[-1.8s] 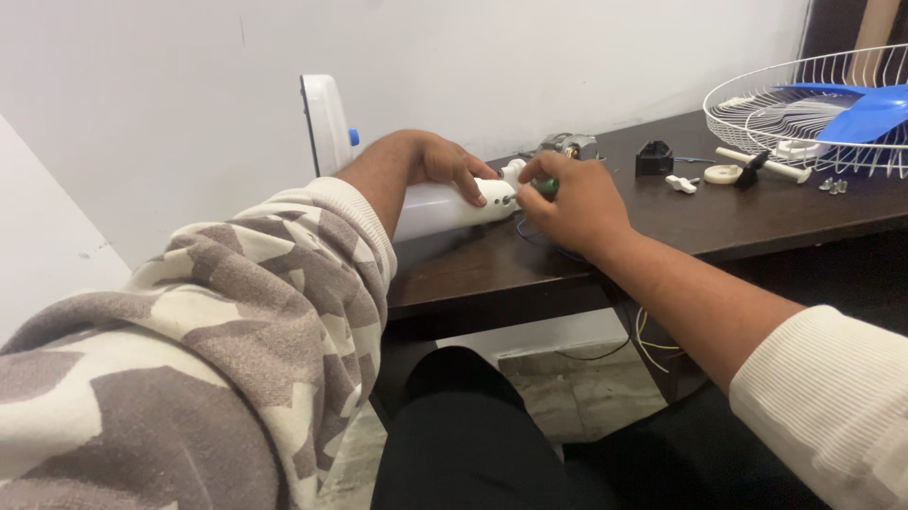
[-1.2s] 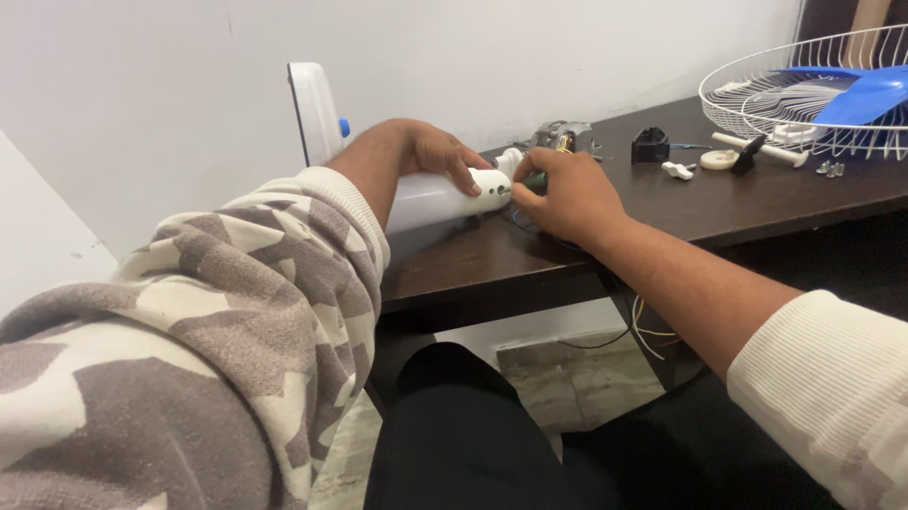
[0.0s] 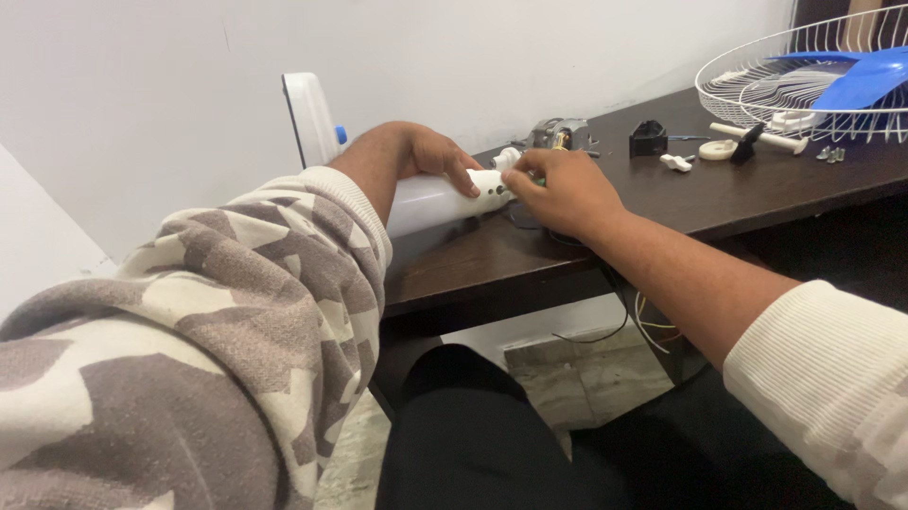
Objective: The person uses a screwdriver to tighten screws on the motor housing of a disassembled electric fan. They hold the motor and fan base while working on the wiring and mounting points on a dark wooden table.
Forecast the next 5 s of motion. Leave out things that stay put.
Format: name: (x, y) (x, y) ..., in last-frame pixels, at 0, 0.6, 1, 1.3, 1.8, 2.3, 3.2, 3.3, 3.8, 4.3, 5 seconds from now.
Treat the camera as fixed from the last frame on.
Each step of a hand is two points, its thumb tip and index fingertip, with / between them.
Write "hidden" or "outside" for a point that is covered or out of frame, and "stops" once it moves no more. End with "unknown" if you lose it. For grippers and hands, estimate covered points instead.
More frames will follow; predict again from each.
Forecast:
right hand: (509, 179)/(515, 173) (511, 187)/(527, 181) (507, 198)/(507, 185) (506, 181)/(524, 178) (503, 176)/(519, 179) (502, 183)/(524, 178) (507, 198)/(505, 186) (499, 193)/(510, 184) (504, 188)/(511, 181) stops

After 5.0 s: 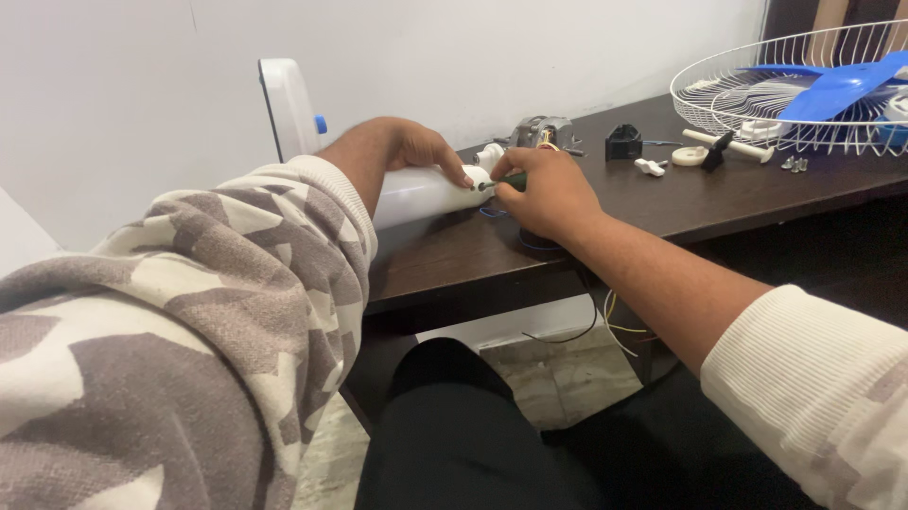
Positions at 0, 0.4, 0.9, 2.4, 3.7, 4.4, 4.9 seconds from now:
green-handled screwdriver: (514, 180) (514, 179) (516, 169) hidden (513, 174) (522, 161) (537, 136)
left hand: (467, 185)/(462, 185) (468, 185)/(467, 180) (458, 154)/(462, 157) (676, 44)/(666, 38) (733, 157)/(740, 149) (719, 150)/(736, 147) (888, 73)/(903, 41)
right hand: (500, 190)/(498, 179) (498, 187)/(503, 181) (503, 173)/(504, 170) (505, 172)/(505, 162) (503, 180)/(503, 172) (508, 166)/(507, 144) (522, 135)/(517, 115)

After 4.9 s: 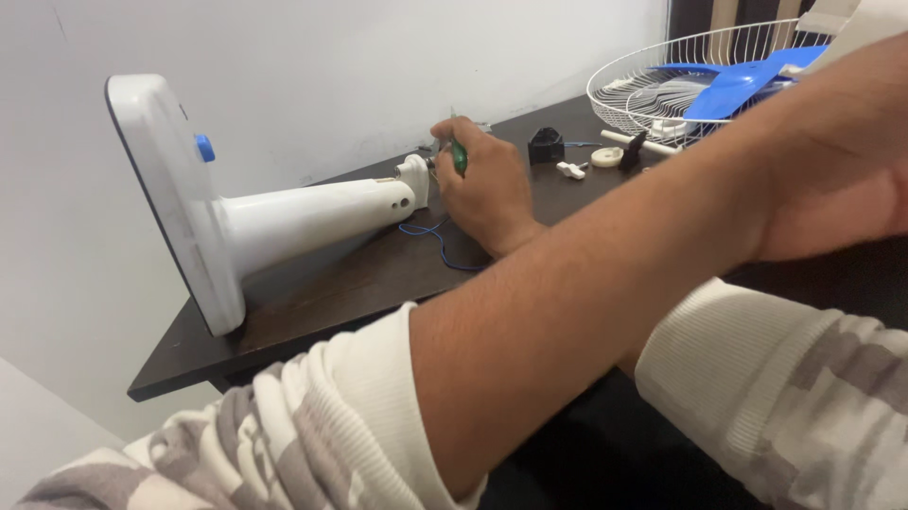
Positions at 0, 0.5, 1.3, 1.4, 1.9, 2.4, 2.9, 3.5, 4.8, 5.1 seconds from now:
white fan base with stand: (258, 228) (258, 228) (305, 227) (308, 226) (318, 220) (326, 220) (332, 225) (326, 226) (330, 223) (333, 219)
green-handled screwdriver: (458, 153) (454, 163) (447, 174) (448, 175) (453, 171) (454, 165) (445, 133) (429, 157) (419, 163) (474, 98)
long metal bolt: hidden hidden (406, 203) (406, 203) (406, 203) (406, 203) (406, 203) (406, 203) (404, 205) (432, 121)
left hand: (763, 93)/(773, 64) (386, 107)/(356, 93) (388, 200)/(397, 191) (389, 200)/(398, 190) (397, 199)/(406, 185) (402, 202)/(411, 183) (402, 209)/(407, 172) (405, 194)/(411, 187) (412, 168)/(412, 173) (411, 170)/(409, 171)
right hand: (443, 152)/(438, 132) (433, 152)/(437, 143) (427, 176)/(431, 183) (429, 176)/(432, 183) (435, 169)/(435, 175) (431, 167)/(438, 172) (426, 135)/(434, 160) (422, 171)/(435, 167) (413, 197)/(429, 182) (450, 119)/(464, 121)

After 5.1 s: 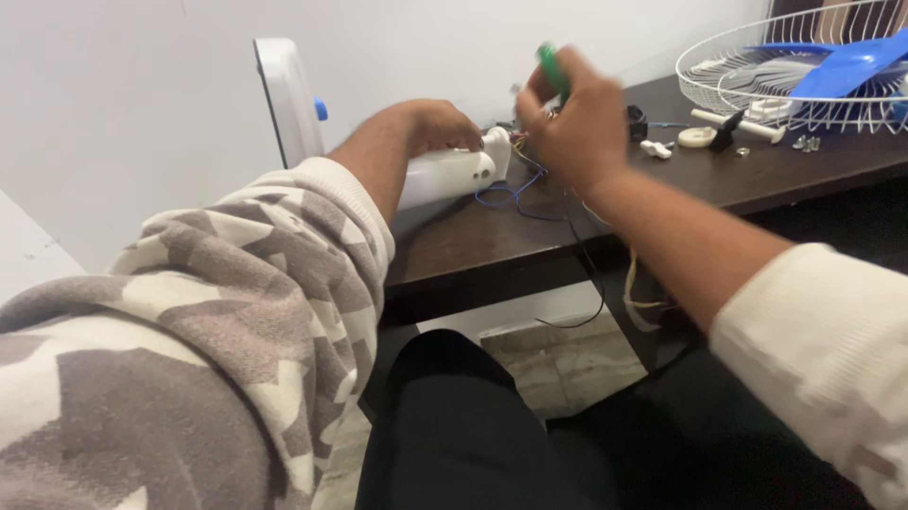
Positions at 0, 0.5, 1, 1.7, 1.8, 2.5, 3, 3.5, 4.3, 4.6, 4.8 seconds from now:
white fan base with stand: (416, 180) (413, 179) (411, 179) (407, 181) (406, 181) (415, 183) (415, 182) (294, 163) (412, 116) (447, 110) (455, 108)
green-handled screwdriver: (553, 74) (702, 120) (693, 121) (700, 121) (703, 119) (586, 108) (563, 140) (560, 139) (598, 100) stops
long metal bolt: (516, 91) (601, 127) (666, 155) (668, 158) (677, 164) stops
left hand: (477, 147)/(473, 149) (468, 146)/(462, 145) (467, 146)/(461, 146) (466, 141)/(462, 145) (466, 139)/(462, 145) (472, 142)/(468, 146) (472, 148)/(475, 153) (456, 212)/(437, 182) (414, 188)/(426, 193) (410, 175)/(445, 156) (413, 164)/(434, 115)
right hand: (527, 94)/(540, 97) (677, 156)/(683, 143) (673, 164)/(686, 153) (686, 152)/(695, 150) (683, 129)/(700, 152) (569, 78)/(587, 68) (515, 155)/(583, 103) (517, 159)/(579, 112) (540, 164)/(577, 106) (544, 165)/(579, 107) (550, 160)/(579, 107)

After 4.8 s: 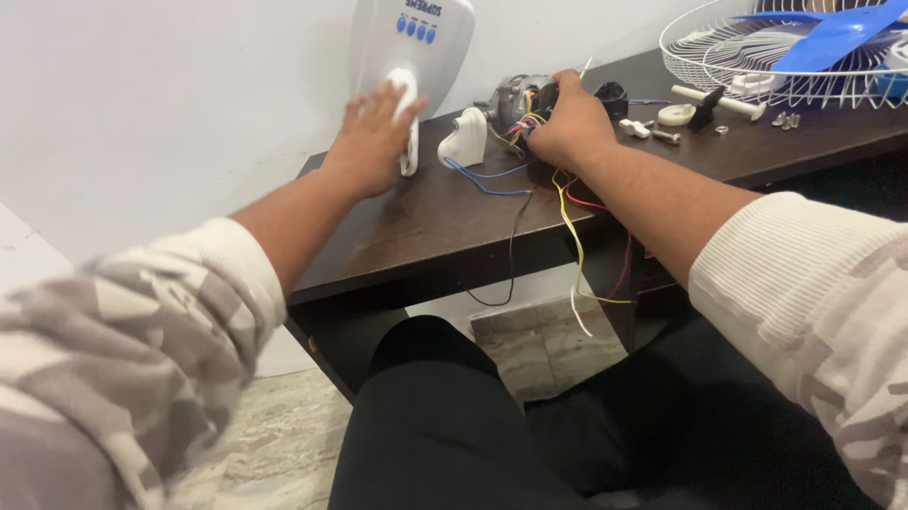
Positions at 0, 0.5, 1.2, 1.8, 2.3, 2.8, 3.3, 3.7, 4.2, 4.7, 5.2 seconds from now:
white fan base with stand: (403, 76) (454, 59) (449, 47) (402, 94) (424, 68) stops
fan motor with wires: (524, 103) (526, 107) (526, 107) (522, 112) (525, 105) (533, 113) (525, 106) (506, 115) (488, 140) (492, 130) (491, 120)
left hand: (395, 149)/(413, 96) (413, 159)/(417, 115) (419, 162)/(416, 117) (413, 160)/(414, 135) (419, 147)/(412, 129) (522, 68)/(486, 70) (502, 116)/(506, 75) (476, 117)/(477, 117) (520, 73)/(470, 76) (522, 121)/(474, 101) (521, 109)/(472, 88)
right hand: (535, 135)/(562, 78) (539, 133)/(562, 81) (543, 131)/(560, 82) (538, 134)/(550, 80) (541, 128)/(553, 74) (563, 56)/(544, 76) (535, 105)/(544, 84) (542, 117)/(531, 97) (546, 120)/(543, 63) (555, 58)/(563, 68) (545, 78)/(545, 84)

